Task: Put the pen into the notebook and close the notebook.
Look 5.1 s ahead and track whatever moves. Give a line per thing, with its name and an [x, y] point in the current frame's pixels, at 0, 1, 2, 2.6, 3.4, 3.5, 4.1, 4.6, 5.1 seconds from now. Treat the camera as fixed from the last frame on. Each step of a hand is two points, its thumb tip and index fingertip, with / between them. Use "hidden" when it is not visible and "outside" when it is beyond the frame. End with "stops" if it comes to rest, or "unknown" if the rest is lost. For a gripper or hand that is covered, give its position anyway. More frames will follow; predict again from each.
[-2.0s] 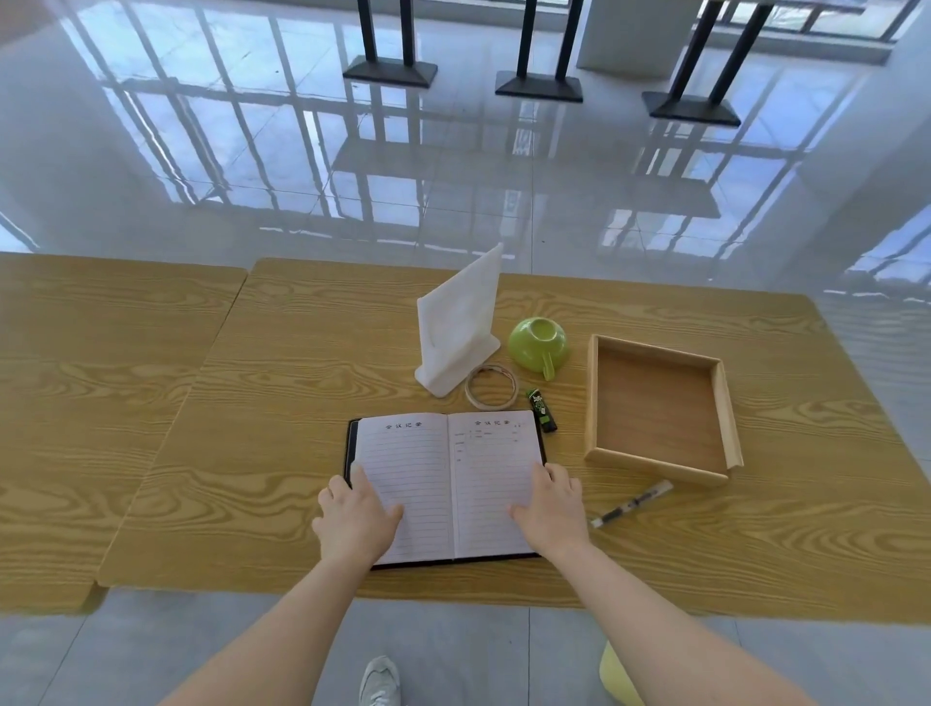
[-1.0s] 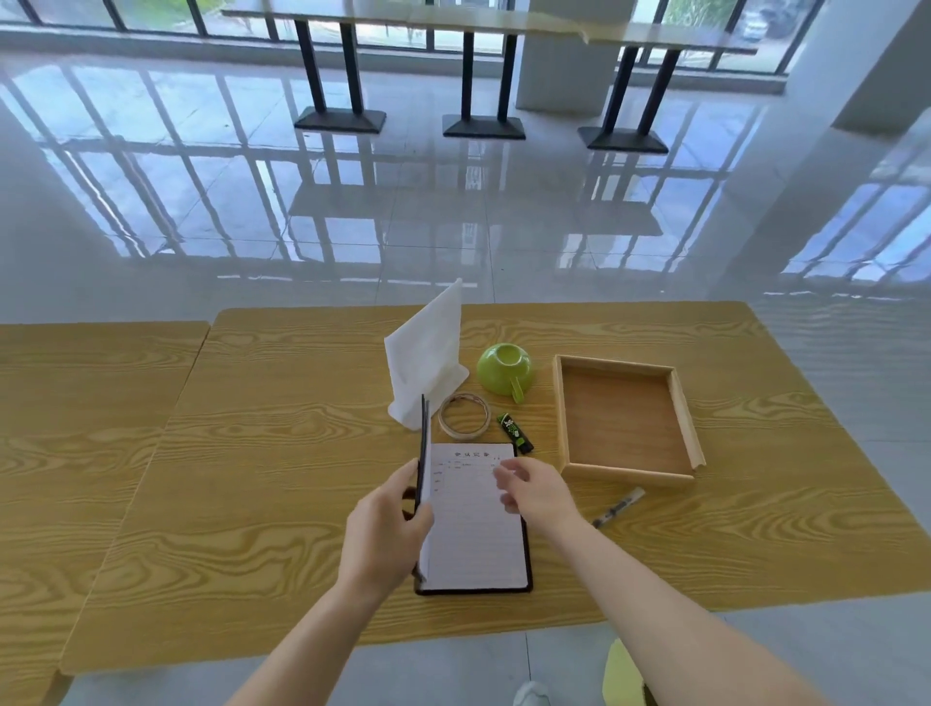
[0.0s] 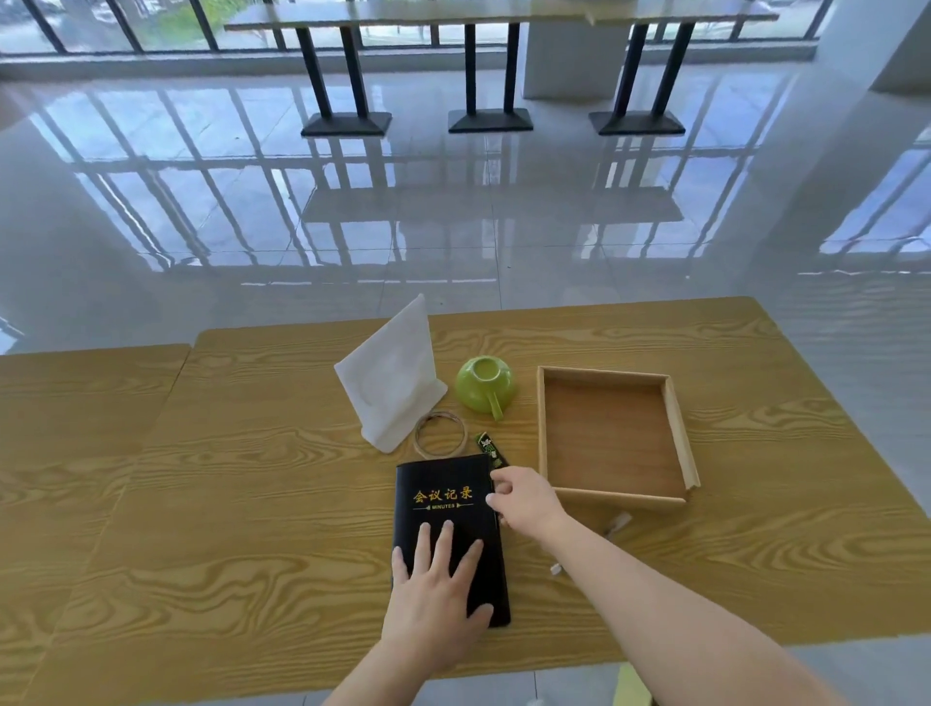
black notebook: [451, 542] [450, 545] [425, 547] [435, 548] [401, 542] [401, 543] [423, 540] [429, 539] [438, 540]
pen: [596, 539] [587, 544] [546, 565] [497, 545] [411, 548] [405, 550] hidden hidden hidden
left hand: [489, 600]/[476, 535] [513, 552]/[469, 509] [472, 579]/[456, 522] [416, 550]/[431, 522] [334, 550]/[338, 501] [335, 550]/[336, 500] [394, 544]/[385, 501] [477, 550]/[461, 513] [441, 569]/[436, 535]
right hand: [489, 494]/[493, 469] [600, 517]/[612, 547] [546, 546]/[552, 562] [502, 527]/[501, 539] [406, 519]/[405, 536] [404, 522]/[402, 534] [468, 512]/[457, 504] [499, 493]/[490, 522] [475, 531]/[485, 516]

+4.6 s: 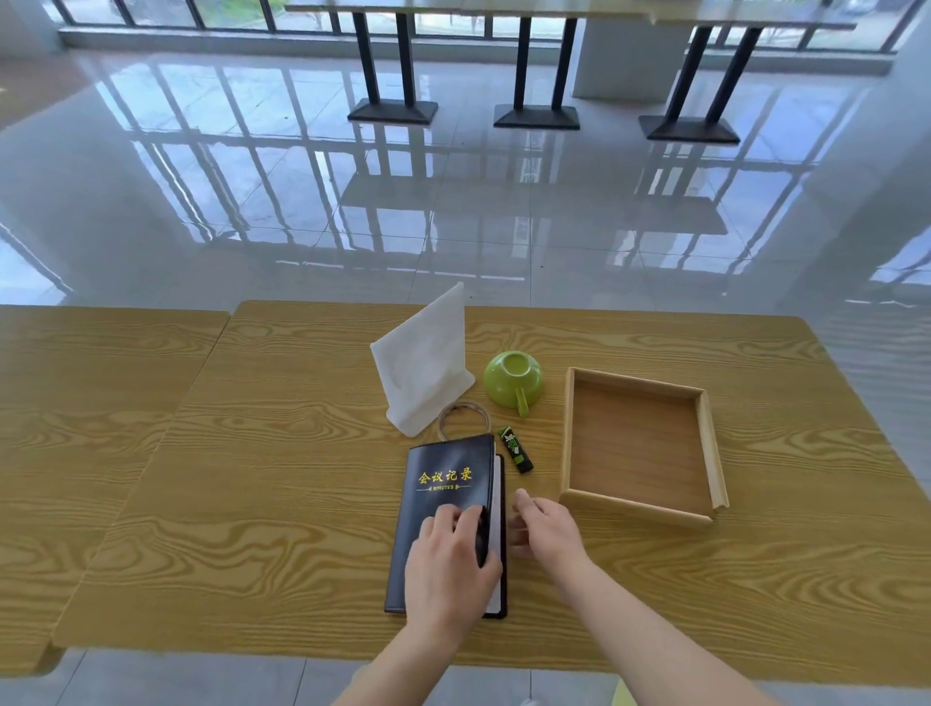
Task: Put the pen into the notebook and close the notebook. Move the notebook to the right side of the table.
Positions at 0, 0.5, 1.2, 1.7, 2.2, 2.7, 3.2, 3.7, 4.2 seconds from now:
black notebook: [447, 527] [453, 529] [452, 530] [469, 521] [531, 490] [568, 458] [684, 459] [809, 480] [814, 482]
left hand: [494, 543]/[479, 505] [455, 558]/[452, 524] [443, 546]/[406, 498] [460, 543]/[422, 487] [525, 512]/[489, 449] [554, 469]/[533, 408] [676, 463]/[663, 403] [807, 485]/[786, 432] [818, 527]/[823, 465]
right hand: [518, 490]/[507, 518] [491, 524]/[502, 511] [490, 530]/[504, 515] [508, 522]/[512, 505] [577, 495]/[586, 476] [612, 472]/[626, 458] [735, 483]/[744, 472] [862, 499]/[861, 489] [857, 514]/[891, 476]

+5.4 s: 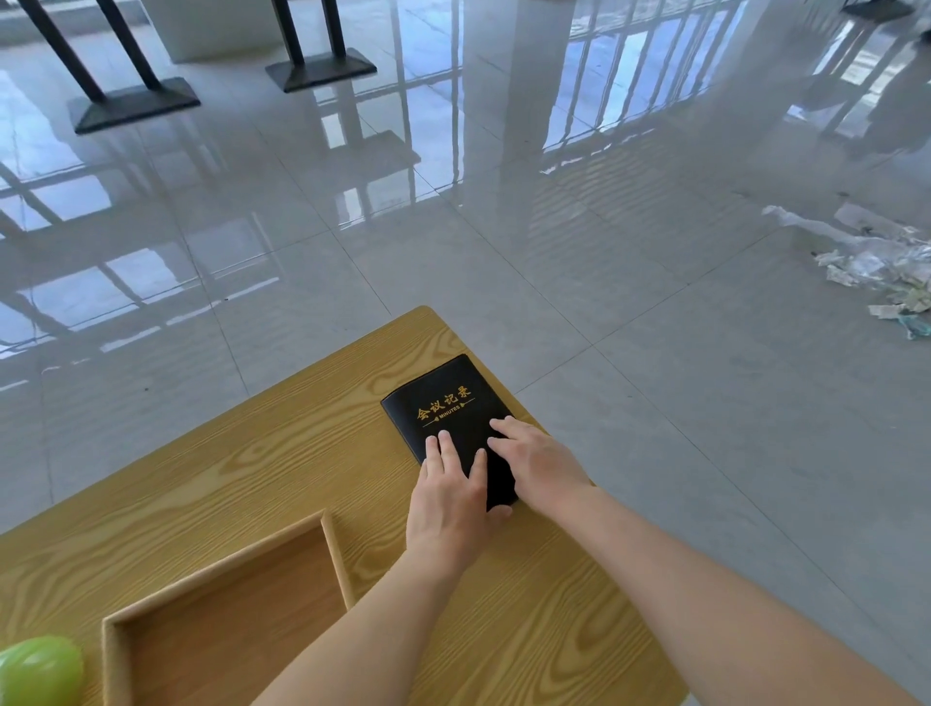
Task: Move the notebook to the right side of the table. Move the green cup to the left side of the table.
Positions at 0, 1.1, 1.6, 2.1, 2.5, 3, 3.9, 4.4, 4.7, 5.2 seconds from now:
black notebook: [458, 437] [448, 406] stops
green cup: [39, 674] [39, 674] [39, 674] [39, 674] [39, 674] [36, 691] [31, 674] outside outside outside
left hand: [508, 497]/[476, 439] [480, 452]/[453, 399] [324, 549]/[278, 481] outside outside outside outside outside outside outside
right hand: [513, 459]/[488, 426] [493, 430]/[474, 403] [371, 512]/[355, 453] [136, 698]/[105, 632] outside outside outside outside outside outside

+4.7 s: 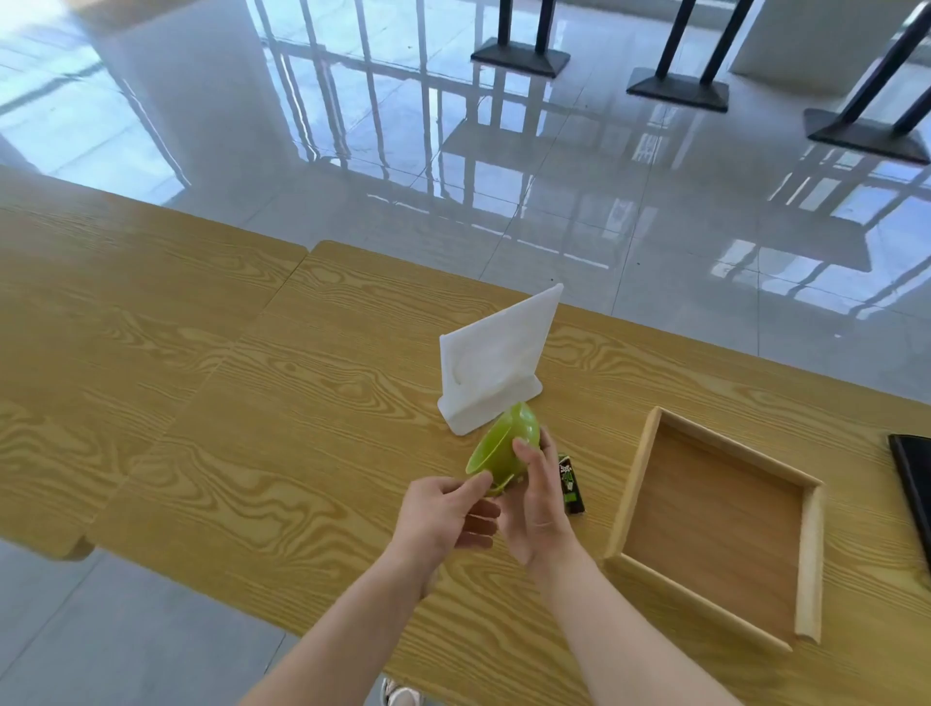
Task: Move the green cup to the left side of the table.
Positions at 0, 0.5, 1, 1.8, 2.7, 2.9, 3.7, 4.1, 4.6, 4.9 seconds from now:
green cup: [505, 447] [441, 464] [432, 474] [342, 454] [215, 418] [203, 417] [195, 417] [191, 410] stops
left hand: [491, 473]/[495, 501] [401, 508]/[392, 525] [392, 520]/[395, 501] [222, 483]/[182, 455] [212, 495]/[173, 474] [212, 497]/[172, 473] [212, 496]/[172, 473] [210, 496]/[173, 469] [257, 500]/[245, 463] [353, 449]/[350, 408]
right hand: [507, 440]/[510, 420] [468, 471]/[465, 461] [422, 499]/[463, 430] [321, 503]/[342, 402] [200, 461]/[205, 370] [197, 456]/[189, 370] [197, 455]/[178, 373] [195, 447]/[187, 362] [292, 443]/[299, 405] [432, 457]/[438, 435]

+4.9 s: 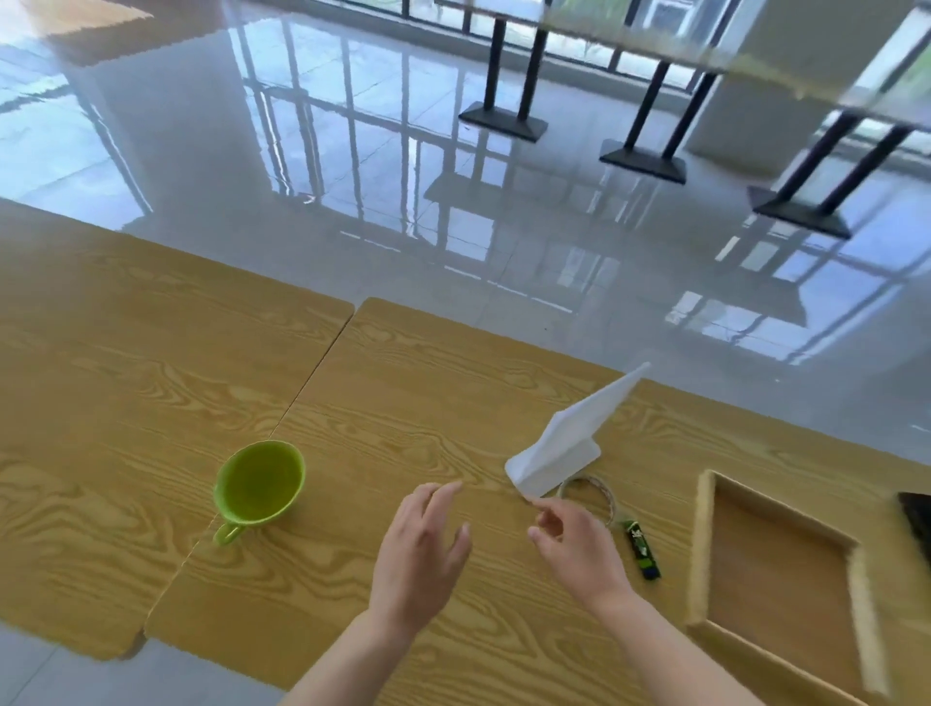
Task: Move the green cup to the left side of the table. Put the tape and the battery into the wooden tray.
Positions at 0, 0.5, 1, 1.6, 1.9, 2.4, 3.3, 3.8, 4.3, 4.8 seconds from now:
white sign stand: [570, 435] [570, 431] [558, 449] [509, 427] [475, 402] [412, 357] [391, 329] [394, 326] [391, 305] [374, 288]
wooden tray: [786, 590] [806, 585] [759, 604] [678, 544] [636, 496] [564, 441] [541, 421] stops
roll of tape: [586, 499] [586, 499] [586, 499] [550, 473] [517, 444] [456, 401] [434, 378] stops
black and green battery: [640, 549] [640, 549] [640, 549] [582, 501] [549, 467] [484, 421] [461, 398] stops
left hand: [466, 526]/[459, 483] [561, 440]/[556, 412] [560, 490]/[571, 451] [516, 464]/[523, 423] [479, 433]/[487, 392] [399, 375]/[409, 338] [373, 325]/[369, 300] [361, 299]/[371, 289] [358, 294]/[362, 282] [327, 266]/[339, 265]
right hand: [531, 529]/[529, 505] [695, 574]/[719, 566] [650, 597]/[658, 590] [580, 541]/[593, 540] [549, 502]/[560, 499] [486, 453]/[492, 448] [458, 421]/[472, 413] [426, 256]/[442, 247] [387, 245]/[397, 240] [369, 230]/[373, 227]

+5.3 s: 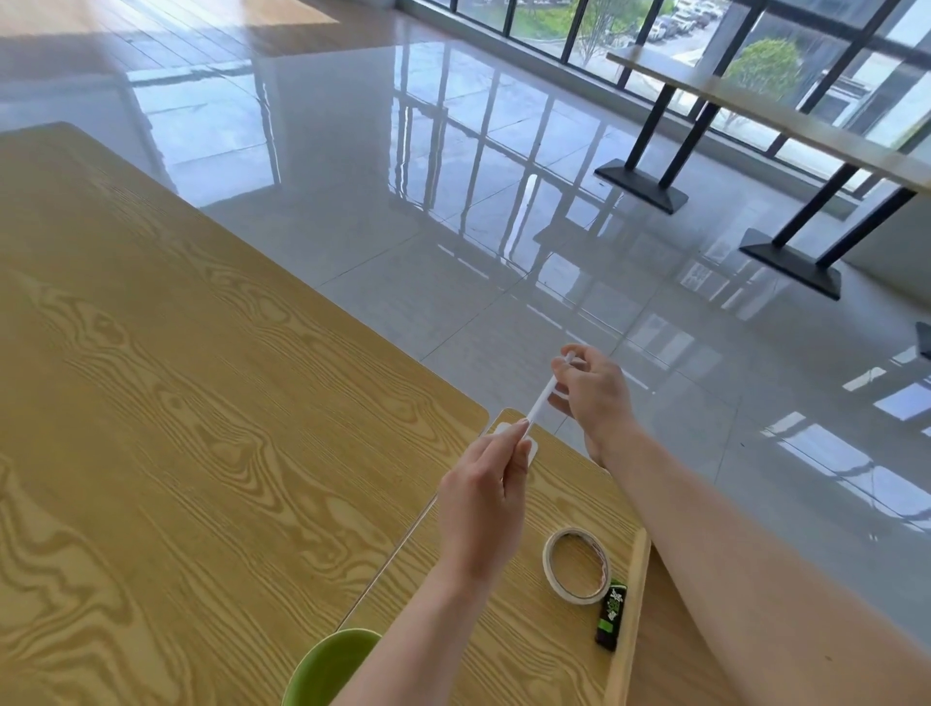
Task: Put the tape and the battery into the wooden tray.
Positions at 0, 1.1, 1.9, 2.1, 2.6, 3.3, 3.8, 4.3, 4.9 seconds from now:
white sign stand: [532, 418] [529, 429] [524, 437] stops
roll of tape: [576, 565] [576, 565] [585, 568] [579, 565] [573, 560] [662, 596] [708, 624] [702, 609] [707, 603]
black and green battery: [611, 614] [611, 614] [612, 614] [606, 619] [654, 581] [673, 582] stops
left hand: [523, 437]/[526, 419] [530, 443]/[522, 417] [574, 606]/[587, 528] [571, 610]/[590, 521] [585, 596]/[566, 506] [667, 635]/[653, 535] [667, 621]/[676, 587] [656, 601]/[655, 583] [649, 621]/[643, 559]
right hand: [560, 358]/[558, 349] [581, 358]/[584, 360] [599, 640]/[619, 595] [603, 639]/[619, 582] [642, 599]/[658, 568] [705, 597]/[703, 582] [724, 628]/[739, 614] [688, 636]/[728, 604] [770, 684]/[796, 654]

